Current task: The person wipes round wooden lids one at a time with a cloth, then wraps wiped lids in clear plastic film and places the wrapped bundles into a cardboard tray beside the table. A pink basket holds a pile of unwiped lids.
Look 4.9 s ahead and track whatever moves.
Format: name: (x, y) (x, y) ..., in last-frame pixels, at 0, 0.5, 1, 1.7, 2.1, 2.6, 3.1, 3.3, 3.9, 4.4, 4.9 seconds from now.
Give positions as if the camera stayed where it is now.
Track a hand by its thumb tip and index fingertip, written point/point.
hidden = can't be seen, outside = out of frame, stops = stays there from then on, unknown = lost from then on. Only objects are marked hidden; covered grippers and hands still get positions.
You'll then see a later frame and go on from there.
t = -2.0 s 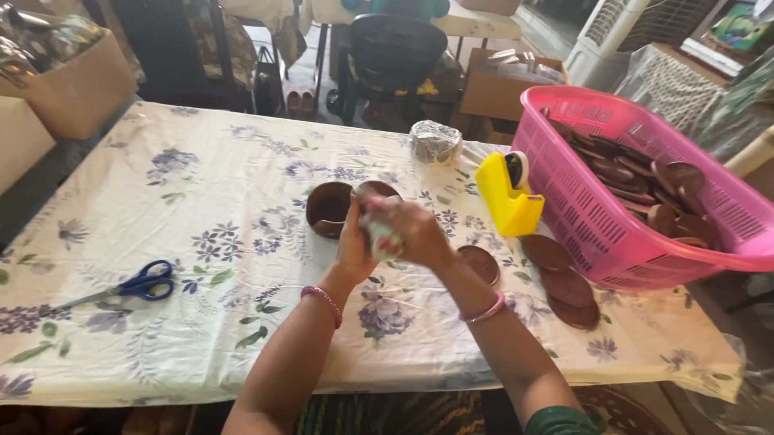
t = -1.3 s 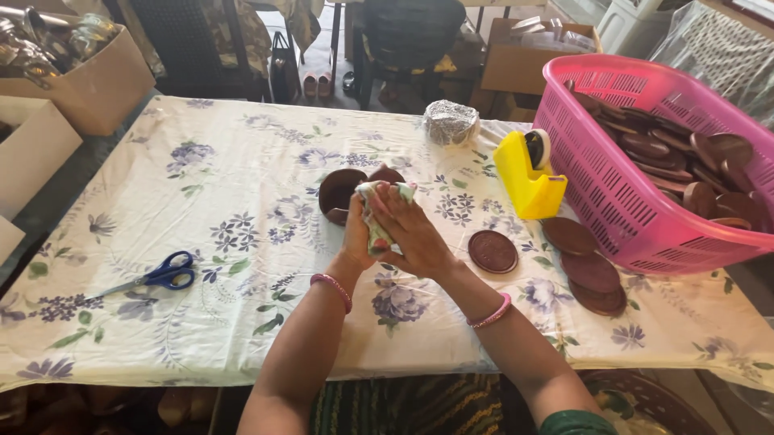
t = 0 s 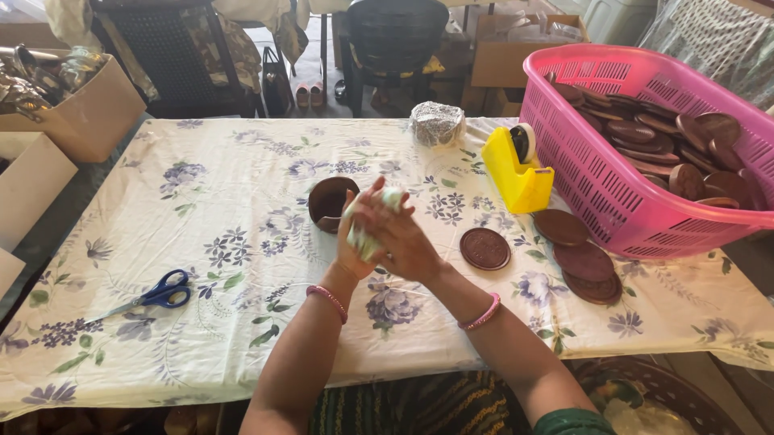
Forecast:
pale green floral cloth: (369, 224) (393, 197) (393, 203) (450, 221) (450, 200) (383, 203) (386, 203) (375, 210) (390, 212) (381, 221) (386, 216)
round brown wooden lid: (373, 220) (385, 230) (378, 203) (332, 197) (332, 211) stops
round brown wooden lid: (484, 249) (484, 249) (484, 249) (479, 250) (465, 221) (375, 222) (378, 224) (370, 211) stops
left hand: (349, 192)/(387, 179) (375, 210)/(388, 200) (380, 204)/(381, 188) (371, 210)/(350, 196) (422, 232)/(423, 227) (348, 196)/(372, 187) (351, 199)/(388, 190) (332, 196)/(378, 182) (345, 196)/(374, 178) (348, 197)/(372, 181) (358, 200)/(386, 189)
right hand: (374, 249)/(354, 220) (382, 216)/(399, 177) (402, 215)/(405, 198) (455, 253)/(472, 211) (452, 198)/(459, 190) (405, 216)/(396, 194) (389, 222)/(389, 200) (369, 245)/(360, 218) (393, 226)/(385, 212) (386, 240)/(378, 225) (383, 245)/(376, 238)

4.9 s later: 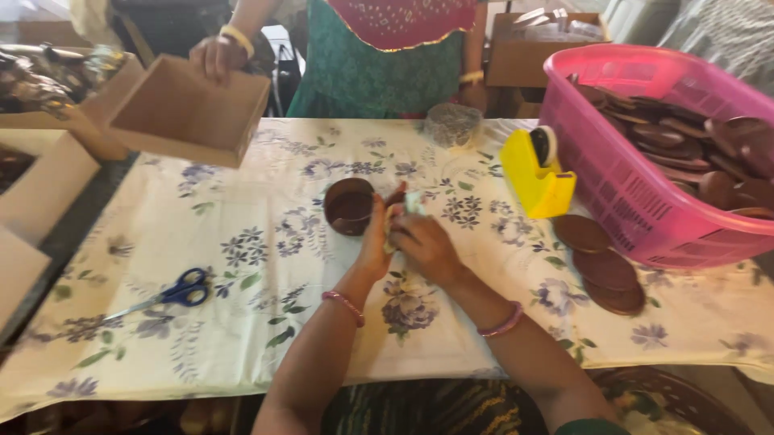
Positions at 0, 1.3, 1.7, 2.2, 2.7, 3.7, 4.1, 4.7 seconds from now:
pale green floral cloth: (404, 215) (416, 214) (400, 218) (410, 214) (408, 208) (410, 208) (435, 205) (430, 219)
round brown wooden lid: (394, 210) (406, 226) (390, 214) (402, 221) (394, 219) (396, 218) (409, 207) (356, 190)
left hand: (376, 199)/(404, 188) (394, 204)/(419, 201) (369, 196)/(398, 182) (384, 202)/(410, 200) (372, 198)/(399, 181) (363, 195)/(403, 177) (440, 233)/(412, 175) (382, 200)/(368, 202)
right hand: (400, 244)/(393, 237) (419, 230)/(414, 221) (396, 246)/(392, 241) (406, 242)/(403, 228) (410, 226)/(406, 203) (389, 249)/(382, 219) (443, 207)/(432, 190) (406, 237)/(411, 210)

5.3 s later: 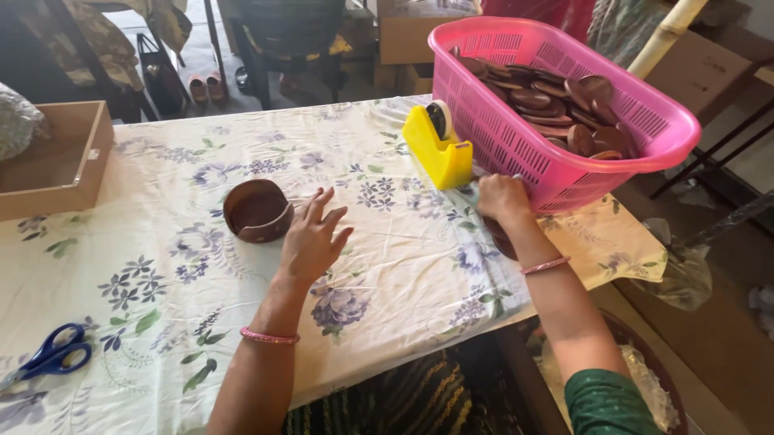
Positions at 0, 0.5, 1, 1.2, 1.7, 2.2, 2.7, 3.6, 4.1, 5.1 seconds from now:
pale green floral cloth: (476, 197) (319, 194) (300, 220) (333, 194) (296, 217) (309, 225) (298, 227) (492, 217) (381, 184) (324, 188)
round brown wooden lid: (493, 217) (314, 226) (295, 210) (314, 222) (290, 226) (293, 219) (276, 210) (262, 208) (251, 206) (251, 206)
round reddish-brown wooden lid: (504, 240) (504, 240) (504, 240) (504, 240) (504, 240) (504, 240) (504, 240) (540, 237) (395, 208) (312, 214)
left hand: (351, 229)/(344, 210) (276, 203)/(320, 191) (261, 205)/(300, 187) (289, 206)/(324, 193) (257, 203)/(306, 181) (270, 202)/(290, 189) (249, 204)/(267, 181) (316, 214)/(303, 197) (334, 224)/(326, 213) (297, 206)/(314, 190)
right hand: (479, 198)/(489, 194) (316, 204)/(309, 188) (311, 237)/(292, 212) (311, 213)/(310, 177) (293, 247)/(278, 215) (309, 233)/(311, 215) (297, 238)/(298, 214) (479, 210)/(492, 194) (397, 190)/(405, 178) (333, 197)/(333, 178)

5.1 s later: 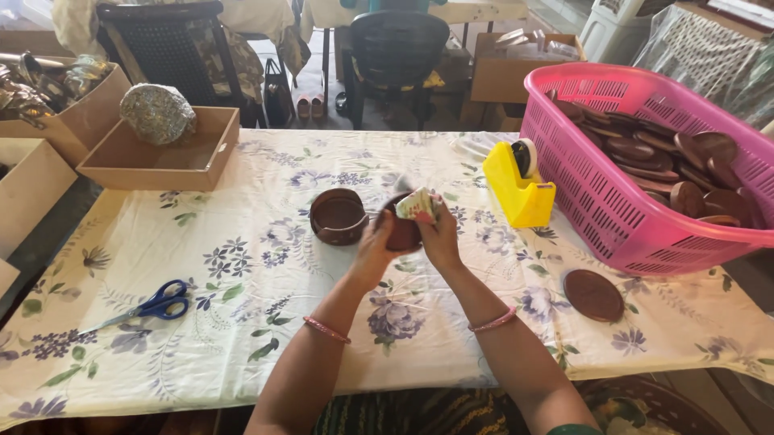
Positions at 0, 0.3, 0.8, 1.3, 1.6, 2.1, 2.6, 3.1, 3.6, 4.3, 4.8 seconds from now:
pale green floral cloth: (416, 203) (380, 235) (424, 209) (423, 209) (425, 211) (502, 224) (572, 243) (570, 213) (570, 213) (425, 208) (409, 209)
round reddish-brown wooden lid: (402, 224) (364, 220) (357, 206) (342, 201) (346, 204) (405, 204) (504, 256) (507, 247) stops
round wooden lid with carved flower: hidden hidden hidden hidden hidden hidden hidden hidden (502, 235) (416, 221) (417, 205)
left hand: (385, 215)/(401, 205) (334, 200)/(360, 180) (403, 234)/(374, 177) (376, 216)/(350, 180) (344, 202)/(323, 177) (387, 203)/(385, 184) (493, 274)/(480, 243) (506, 293)/(507, 252) (449, 210)/(468, 211) (414, 211)/(418, 202) (402, 210)/(414, 206)
right hand: (417, 214)/(420, 197) (375, 256)/(367, 237) (436, 210)/(429, 193) (428, 212)/(425, 194) (434, 216)/(426, 198) (488, 239)/(485, 225) (545, 261)/(550, 239) (670, 185)/(710, 180) (508, 225)/(492, 205) (426, 194)/(431, 190) (413, 216)/(408, 191)

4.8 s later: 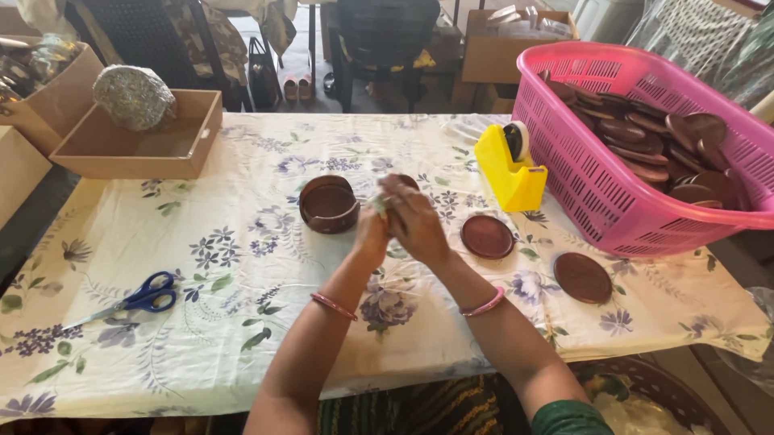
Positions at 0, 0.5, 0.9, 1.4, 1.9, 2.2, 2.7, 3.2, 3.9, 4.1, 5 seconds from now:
pale green floral cloth: (385, 203) (390, 194) (388, 202) (393, 201) (365, 226) (370, 227) (395, 225) (463, 209) (524, 202) (547, 197) (543, 211)
round wooden lid with carved flower: (397, 196) (393, 215) (390, 201) (365, 191) (370, 207) (366, 214) (326, 196) (337, 207) (380, 220) (385, 219) (360, 225)
round wooden holder with notched side: (329, 204) (329, 204) (329, 204) (329, 204) (329, 204) (329, 204) (329, 204) (340, 215) (378, 224) (382, 222) (359, 229)
left hand: (382, 201)/(395, 197) (382, 204)/(394, 201) (374, 196)/(387, 192) (344, 187)/(358, 182) (338, 188)/(370, 173) (347, 191)/(377, 178) (350, 199)/(330, 181) (309, 186)/(303, 182) (370, 206)/(364, 200) (375, 206)/(370, 200) (388, 229)/(391, 227)
right hand: (391, 209)/(385, 183) (398, 203)/(394, 181) (395, 210)/(386, 193) (397, 211)/(393, 206) (369, 232)/(363, 217) (370, 227)/(367, 196) (398, 226)/(397, 221) (472, 201)/(475, 200) (536, 204)/(536, 201) (552, 197)/(554, 197) outside/(638, 412)

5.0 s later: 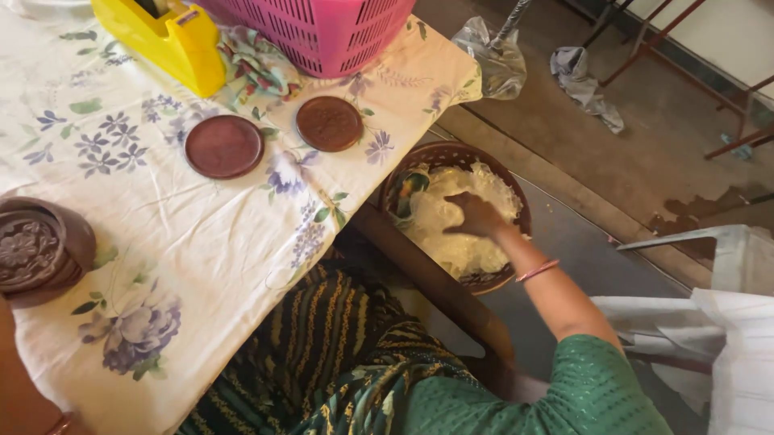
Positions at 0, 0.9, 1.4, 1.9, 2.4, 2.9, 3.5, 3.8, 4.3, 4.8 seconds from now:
clear plastic film: hidden (438, 222) (439, 250) (385, 264) (129, 288) (111, 285) (164, 257) (93, 281) (7, 333) outside
left hand: (44, 244)/(44, 239) (425, 230)/(430, 212) (412, 233)/(415, 230) (370, 247)/(340, 200) (68, 298)/(39, 265) (166, 313)/(142, 304) (129, 289)/(115, 289) (61, 312)/(0, 294) outside outside
right hand: (444, 229)/(443, 199) (441, 248)/(439, 245) (440, 228)/(445, 216) (430, 201)/(434, 198) (203, 242)/(185, 211) (200, 303)/(155, 294) (233, 252)/(235, 244) (193, 279)/(186, 264) outside (96, 195)/(94, 196)

